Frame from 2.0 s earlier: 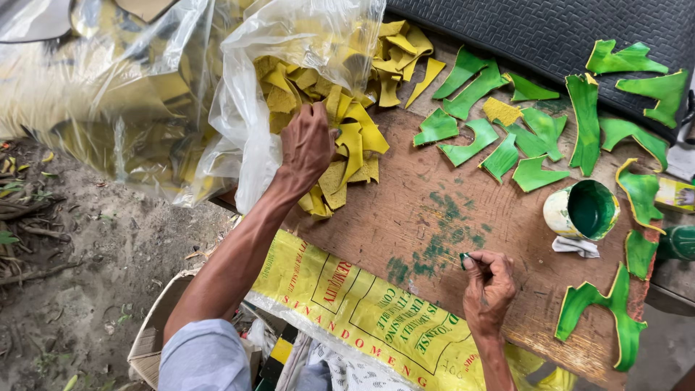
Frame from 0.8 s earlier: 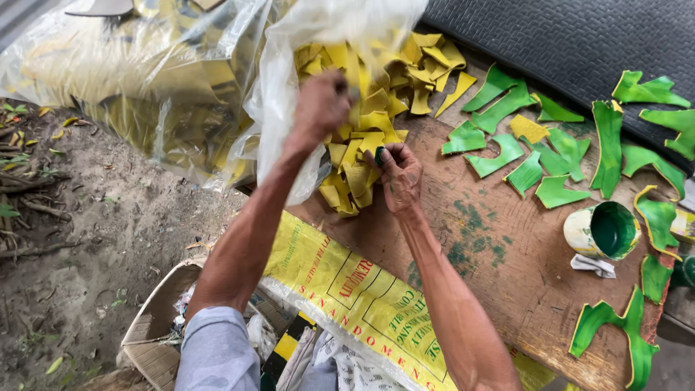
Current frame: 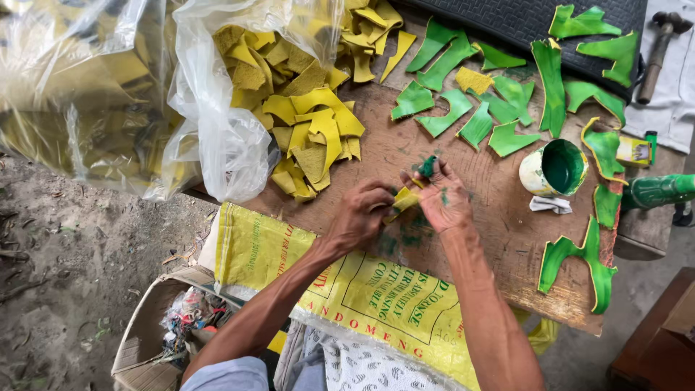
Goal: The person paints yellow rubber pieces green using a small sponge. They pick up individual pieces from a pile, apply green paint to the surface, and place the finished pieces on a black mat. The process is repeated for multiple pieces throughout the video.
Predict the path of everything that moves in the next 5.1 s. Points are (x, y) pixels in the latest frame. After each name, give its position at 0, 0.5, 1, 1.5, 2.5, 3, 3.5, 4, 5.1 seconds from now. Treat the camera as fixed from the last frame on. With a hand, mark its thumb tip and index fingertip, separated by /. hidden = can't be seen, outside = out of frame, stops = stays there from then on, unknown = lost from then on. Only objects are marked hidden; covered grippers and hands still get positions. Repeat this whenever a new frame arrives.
small green-stained sponge: (428, 166) (436, 160) (435, 157) (441, 158) (434, 164) (437, 165) (446, 161) (457, 166) (466, 164)
long yellow rubber strip: (403, 200) (386, 219) (392, 210) (398, 201) (405, 200) (408, 200) (400, 193) (404, 195) (439, 200)
left hand: (391, 209)/(395, 208) (401, 189)/(384, 204) (406, 201)/(385, 203) (415, 176)/(395, 180) (393, 209)/(368, 209) (385, 217)/(379, 209) (412, 205)/(412, 187) (403, 240)/(385, 195) (418, 194)/(414, 195)
right hand: (438, 166)/(438, 160) (445, 156)/(441, 154) (443, 155)/(444, 150) (447, 160)/(444, 152) (442, 162)/(445, 156) (446, 161)/(446, 156) (450, 156)/(453, 153) (464, 164)/(467, 161) (475, 161)/(474, 157)

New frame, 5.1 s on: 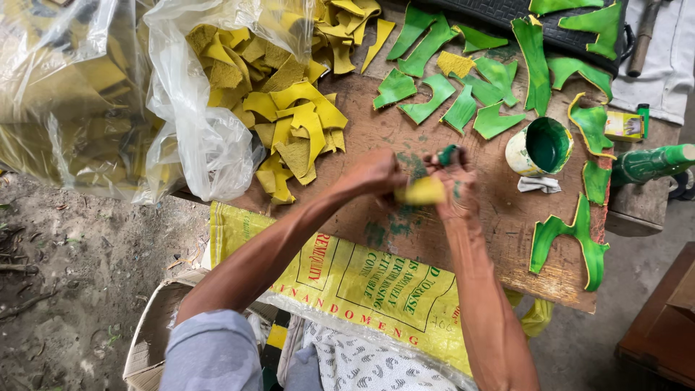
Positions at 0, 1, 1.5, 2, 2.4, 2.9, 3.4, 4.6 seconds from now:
small green-stained sponge: (446, 155) (447, 192) (405, 132) (424, 155) hidden hidden hidden (420, 187)
long yellow rubber strip: (421, 192) (388, 164) (388, 163) (386, 164) (392, 160) (392, 155) (392, 160) (415, 166)
left hand: (400, 187)/(397, 188) (388, 177)/(398, 142) (389, 168)/(389, 143) (388, 228)/(385, 158) (382, 213)/(389, 152) (386, 172)/(393, 144) (381, 174)/(392, 150) (423, 196)/(415, 167)
right hand: (456, 151)/(455, 147) (452, 191)/(454, 186) (410, 127)/(410, 124) (424, 151)/(426, 147) (395, 185)/(393, 184) (401, 212)/(393, 218) (392, 182)/(390, 184) (418, 188)/(419, 181)

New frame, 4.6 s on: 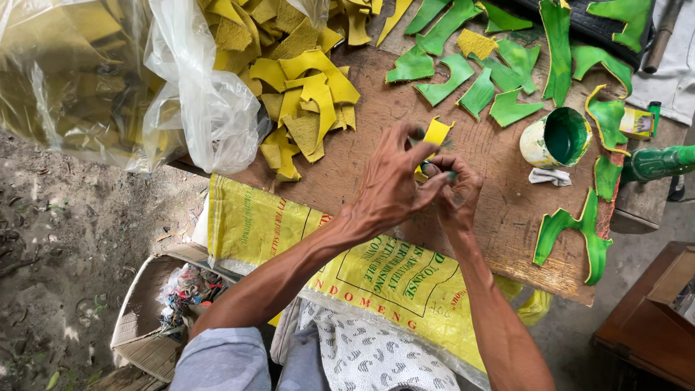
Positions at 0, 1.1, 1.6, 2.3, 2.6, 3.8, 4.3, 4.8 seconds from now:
small green-stained sponge: (431, 169) (559, 138) hidden hidden hidden hidden hidden hidden
long yellow rubber strip: (430, 147) (419, 170) (426, 174) (420, 179) (411, 185) (411, 173) (415, 178) (409, 177)
left hand: (440, 178)/(433, 147) (383, 215)/(382, 196) (388, 220)/(387, 197) (373, 227)/(372, 208) (380, 228)/(378, 213) (379, 232)/(377, 218) (377, 233)/(372, 222) (377, 232)/(368, 228)
right hand: (429, 170)/(430, 164) (559, 143)/(568, 130) (552, 155)/(545, 152) (559, 135)/(559, 140) (505, 177)/(501, 181) (448, 133)/(451, 134) (467, 168)/(463, 175) (412, 173)/(414, 180)

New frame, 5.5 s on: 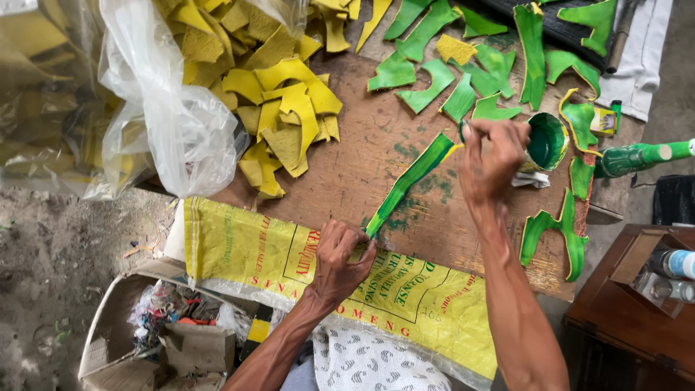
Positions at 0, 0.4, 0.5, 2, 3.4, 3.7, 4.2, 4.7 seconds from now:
small green-stained sponge: (463, 130) (460, 212) (449, 227) (450, 141) hidden hidden (465, 128) hidden
long yellow rubber strip: (407, 181) (389, 212) (390, 214) (407, 187) (399, 190) (406, 177) (407, 169) (402, 175)
right hand: (465, 124)/(467, 132) (464, 211)/(469, 210) (453, 226)/(459, 224) (454, 133)/(455, 135) (397, 193)/(396, 194) (408, 157)/(412, 161) (472, 131)/(468, 136) (410, 146)/(411, 152)

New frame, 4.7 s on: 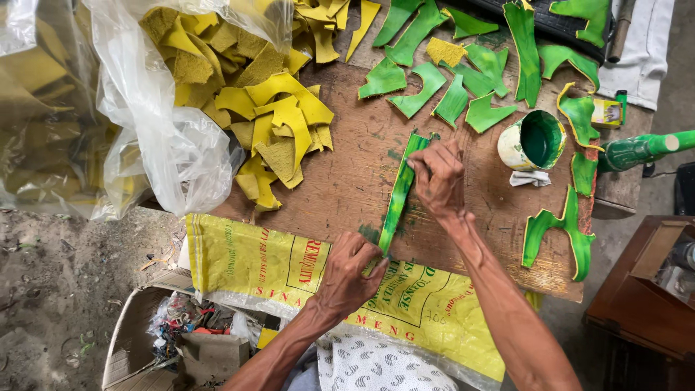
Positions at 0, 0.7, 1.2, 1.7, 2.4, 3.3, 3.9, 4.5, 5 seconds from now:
small green-stained sponge: hidden hidden hidden (425, 221) hidden hidden (452, 211) (476, 161) (459, 149)
long yellow rubber strip: (401, 189) (400, 199) (396, 193) (400, 191) (399, 190) (401, 187) (438, 157) (447, 143) (427, 168)
left hand: (386, 263)/(378, 255) (421, 142)/(424, 138) (414, 133)/(422, 122) (417, 133)/(424, 125) (417, 129)/(425, 121) (435, 131)/(432, 123) (422, 222)/(409, 168) (439, 146)/(436, 108) (397, 197)/(389, 156)
right hand: (411, 157)/(412, 162) (411, 191)/(411, 192) (393, 206)/(393, 212) (425, 217)/(423, 216) (391, 224)/(386, 232) (393, 251)/(392, 257) (454, 208)/(457, 207) (483, 160)/(485, 158) (464, 145)/(466, 142)

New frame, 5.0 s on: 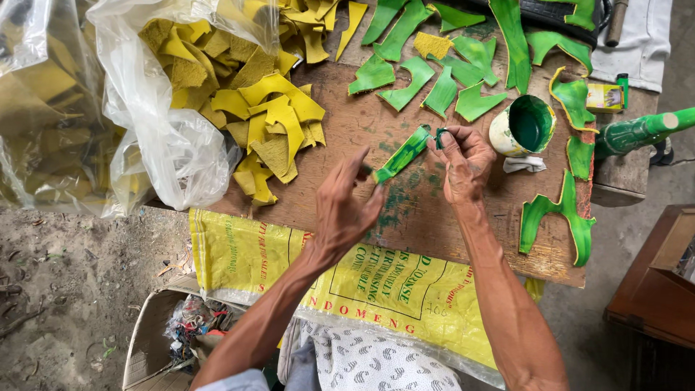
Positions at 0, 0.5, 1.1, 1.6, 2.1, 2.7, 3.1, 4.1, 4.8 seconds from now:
small green-stained sponge: (441, 138) (370, 195) (401, 141) hidden hidden hidden (407, 135) (394, 193) (414, 128)
long yellow rubber strip: (402, 155) (368, 185) (368, 183) (371, 179) (368, 181) (372, 178) (371, 182) (376, 164) (367, 180)
left hand: (378, 186)/(365, 146) (361, 227)/(346, 194) (356, 235)/(342, 205) (356, 231)/(338, 204) (357, 235)/(344, 210) (355, 233)/(341, 209) (356, 234)/(341, 210) (374, 208)/(365, 173) (352, 238)/(341, 211)
right hand: (445, 133)/(447, 131) (371, 193)/(372, 191) (400, 133)/(407, 138) (376, 191)/(378, 193) (392, 147)/(394, 153) (373, 195)/(373, 197) (416, 128)/(420, 135) (400, 191)/(400, 187) (419, 123)/(421, 124)

